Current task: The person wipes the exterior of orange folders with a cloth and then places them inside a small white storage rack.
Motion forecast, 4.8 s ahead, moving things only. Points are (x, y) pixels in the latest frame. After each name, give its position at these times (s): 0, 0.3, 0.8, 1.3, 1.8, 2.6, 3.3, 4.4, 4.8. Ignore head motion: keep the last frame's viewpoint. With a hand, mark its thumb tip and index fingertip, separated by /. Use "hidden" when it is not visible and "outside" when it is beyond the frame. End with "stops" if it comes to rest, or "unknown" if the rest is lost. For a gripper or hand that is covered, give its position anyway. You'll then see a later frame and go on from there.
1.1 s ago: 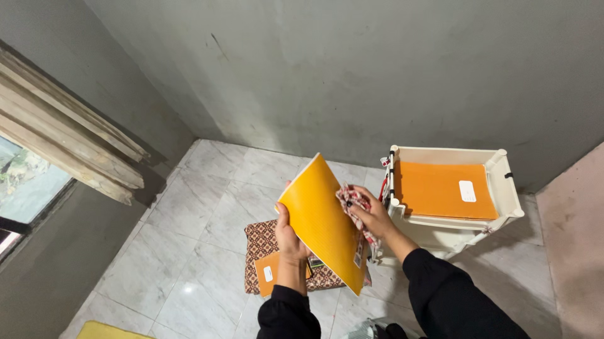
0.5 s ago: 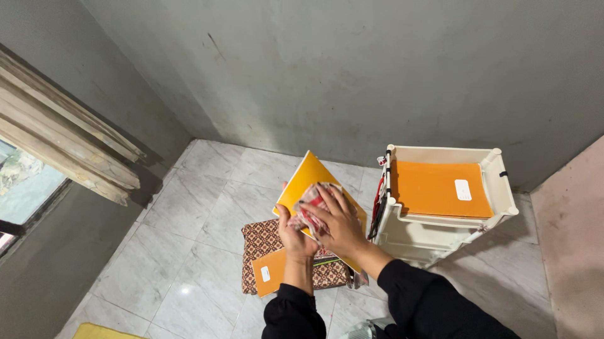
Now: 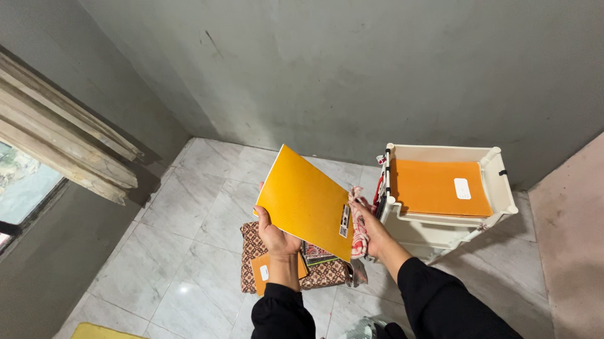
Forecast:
yellow-orange folder: (305, 203) (307, 196) (301, 189) (298, 183) (288, 181) (296, 184) (318, 182) (308, 192) (330, 197)
red and white patterned cloth: (359, 226) (372, 200) (382, 181) (328, 198) (362, 194) (371, 188) (376, 188) (378, 198) (322, 183)
left hand: (256, 206)/(266, 182) (281, 204)/(294, 191) (301, 209)/(297, 197) (296, 202)/(310, 192) (280, 200)/(295, 187) (283, 204)/(302, 192) (263, 197)/(267, 199) (254, 200)/(266, 178) (283, 198)/(295, 175)
right hand: (354, 210)/(349, 207) (354, 203)/(348, 199) (370, 176)/(370, 169) (320, 217)/(327, 189) (356, 209)/(350, 194) (364, 182)/(363, 181) (367, 197)/(364, 186) (374, 211)/(374, 198) (326, 192)/(324, 169)

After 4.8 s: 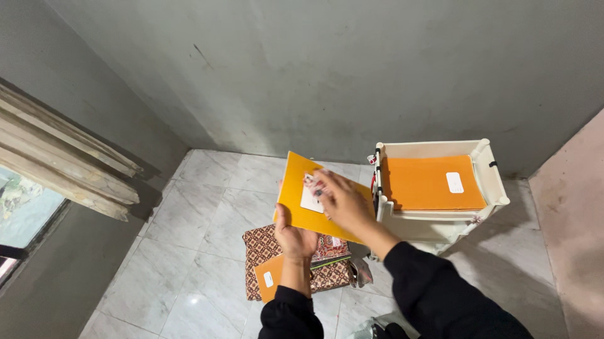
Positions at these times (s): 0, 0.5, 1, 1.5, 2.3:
yellow-orange folder: (323, 198) (314, 198) (333, 205) (329, 207) (317, 189)
red and white patterned cloth: (315, 185) (335, 193) (304, 196) (304, 181) (326, 185)
left hand: (277, 203)/(288, 179) (261, 203)/(270, 179) (270, 210)/(298, 192) (280, 206)/(302, 189) (273, 202)/(281, 177)
right hand: (319, 194)/(316, 170) (337, 207)/(325, 198) (305, 214)/(292, 205) (310, 197)/(297, 183) (328, 200)/(321, 185)

